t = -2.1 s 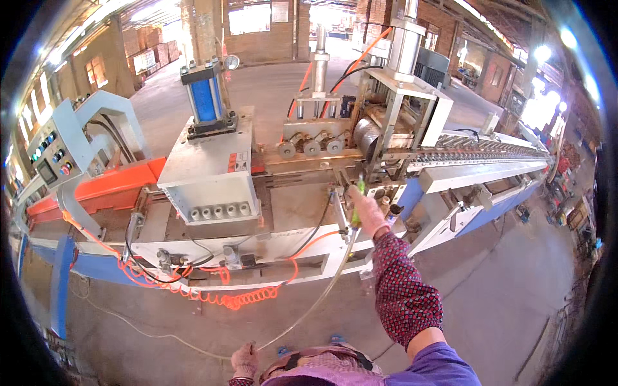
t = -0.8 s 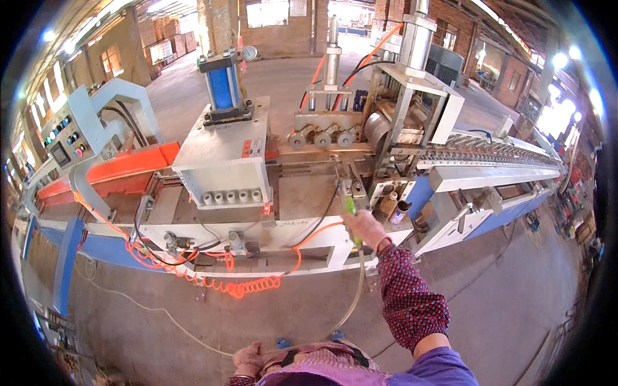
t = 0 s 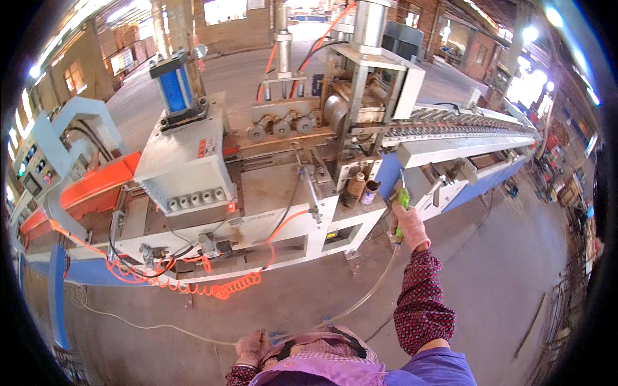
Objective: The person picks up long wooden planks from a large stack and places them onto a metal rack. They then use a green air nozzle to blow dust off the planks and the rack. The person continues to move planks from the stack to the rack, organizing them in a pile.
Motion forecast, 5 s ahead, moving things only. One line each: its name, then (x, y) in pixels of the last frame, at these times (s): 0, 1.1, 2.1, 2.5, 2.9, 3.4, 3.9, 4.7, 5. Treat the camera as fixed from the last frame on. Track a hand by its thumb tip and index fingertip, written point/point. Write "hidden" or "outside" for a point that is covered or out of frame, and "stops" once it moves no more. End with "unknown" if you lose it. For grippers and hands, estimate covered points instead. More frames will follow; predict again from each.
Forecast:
green air nozzle: (403, 203) (355, 243) (378, 333) (349, 339) (302, 353) outside outside (98, 368) (80, 358)
translucent air hose: (333, 318) (307, 344) (300, 364) (275, 379) outside outside outside (71, 360) hidden
left hand: (265, 340)/(260, 336) (243, 346)/(239, 346) (249, 360)/(246, 359) (220, 365)/(219, 364) (170, 378)/(166, 373) outside outside unknown
right hand: (395, 204)/(393, 217) (349, 246)/(349, 252) (376, 323)/(373, 327) (346, 325)/(343, 331) (298, 342)/(296, 347) outside outside (99, 369)/(102, 368) (81, 358)/(84, 359)

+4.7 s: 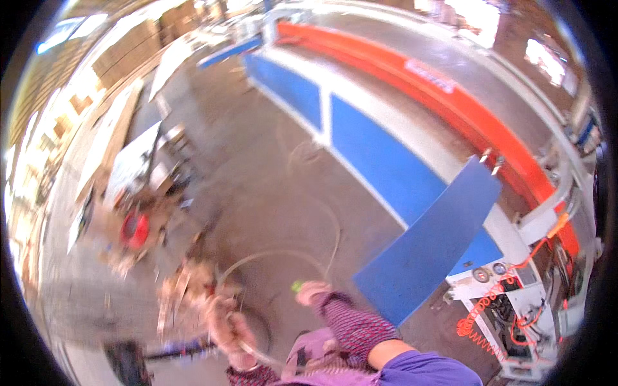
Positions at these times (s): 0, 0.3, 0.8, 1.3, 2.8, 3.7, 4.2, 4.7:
green air nozzle: (297, 287) (261, 229) (297, 170) (235, 129) (184, 87) (202, 70) (213, 60) (215, 62)
translucent air hose: (266, 254) (235, 203) (215, 168) (190, 145) (168, 102) (187, 83) (198, 81) (205, 77)
left hand: (235, 315)/(221, 301) (181, 200)/(175, 192) (179, 146)/(173, 143) (157, 118)/(155, 120) (146, 78)/(145, 81) (171, 63)/(171, 64) (189, 64)/(190, 65) (199, 56)/(201, 55)
right hand: (303, 295)/(305, 292) (269, 242)/(272, 244) (305, 181)/(311, 186) (243, 144)/(249, 147) (187, 97)/(190, 100) (205, 77)/(209, 79) (216, 66)/(219, 68) (217, 71)/(221, 74)

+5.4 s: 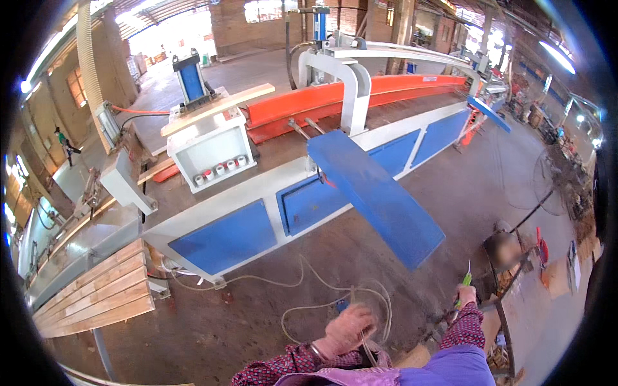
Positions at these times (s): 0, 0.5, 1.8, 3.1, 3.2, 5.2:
green air nozzle: (465, 283) (409, 166) (354, 82) (342, 113) (342, 113) hidden
translucent air hose: (362, 289) (351, 274) (336, 239) (328, 268) (328, 268) hidden
pair of long wooden planks: (101, 314) (101, 314) (101, 314) (101, 314) (101, 314) (100, 354)
left hand: (372, 328)/(374, 320) (374, 302)/(371, 289) (311, 332)/(308, 336) (330, 376)/(329, 373) (332, 375)/(332, 373) (174, 347)/(180, 349)
right hand: (458, 288)/(456, 292) (405, 176)/(409, 175) (345, 91)/(349, 85) (378, 214)/(369, 192) (377, 214)/(367, 192) (170, 327)/(173, 330)

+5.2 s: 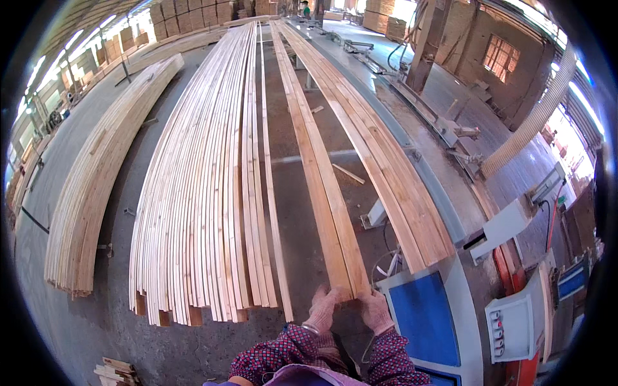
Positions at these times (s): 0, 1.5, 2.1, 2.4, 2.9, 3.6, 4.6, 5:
pair of long wooden planks: (315, 164) (282, 159) (287, 157) (287, 159) (273, 211) (283, 195) (274, 159) (274, 159)
pair of long wooden planks: (372, 159) (372, 159) (372, 159) (372, 159) (372, 159) (372, 159) (356, 182) (340, 181)
left hand: (338, 289)/(331, 285) (333, 323)/(304, 313) (335, 300)/(312, 289) (315, 322)/(292, 311) (318, 317)/(297, 316) (304, 317)/(295, 314) (381, 274)/(381, 278) (372, 273)/(370, 272)
right hand: (363, 290)/(357, 288) (294, 271)/(298, 265) (296, 235)/(301, 234) (300, 251)/(303, 250) (276, 221)/(277, 225) (285, 233)/(290, 234) (406, 266)/(397, 264) (376, 258)/(374, 259)

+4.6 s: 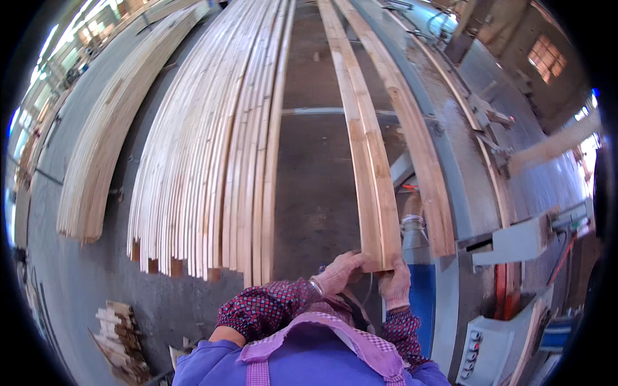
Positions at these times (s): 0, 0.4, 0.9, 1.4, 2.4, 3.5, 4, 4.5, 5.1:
pair of long wooden planks: (366, 145) (346, 141) (334, 131) (317, 136) (281, 126) (297, 104) (284, 119) (273, 141) (271, 164)
left hand: (366, 256)/(367, 259) (358, 252)/(358, 249) (357, 254)/(333, 239) (327, 275)/(307, 256) (294, 292)/(276, 288) (287, 289)/(279, 278) (302, 293)/(299, 277) (306, 294)/(299, 281) (281, 286)/(292, 283)
right hand: (398, 253)/(389, 248) (367, 235)/(366, 235) (345, 200)/(347, 192) (310, 146)/(310, 157) (276, 152)/(284, 160) (293, 141)/(307, 152) (279, 138)/(287, 152) (279, 130)/(288, 145) (279, 146)/(289, 155)

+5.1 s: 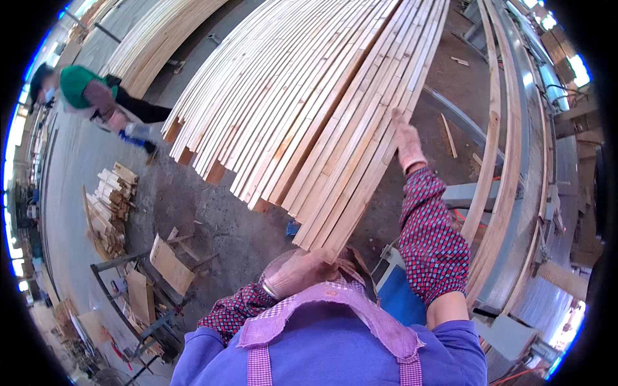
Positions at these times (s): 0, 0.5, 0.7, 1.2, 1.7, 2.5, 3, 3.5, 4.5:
pair of long wooden planks: (393, 130) (405, 121) (405, 121) (412, 96) (409, 83) (404, 61) stops
long wooden plank: (493, 135) (493, 135) (493, 135) (493, 135) (493, 135) (493, 135) (493, 135) (500, 158) (499, 160)
long wooden plank: (513, 140) (513, 140) (513, 140) (513, 140) (513, 140) (513, 140) (504, 198) (515, 173) (514, 171)
long wooden plank: hidden (515, 198) (515, 198) (515, 198) (515, 198) (515, 198) (515, 198) (515, 198) (507, 185)
left hand: (326, 253)/(333, 252) (306, 269)/(309, 252) (328, 233)/(331, 201) (343, 221)/(341, 181) (334, 220)/(336, 183) (319, 214)/(318, 177) (433, 238)/(444, 213) (456, 264)/(457, 254) (452, 268)/(455, 257)
right hand: (395, 111)/(393, 122) (376, 234)/(369, 238) (383, 245)/(377, 244) (353, 204)/(351, 201) (337, 195)/(329, 192) (435, 280)/(438, 275) (450, 295)/(440, 288) (425, 303)/(413, 306) (429, 301)/(416, 302)

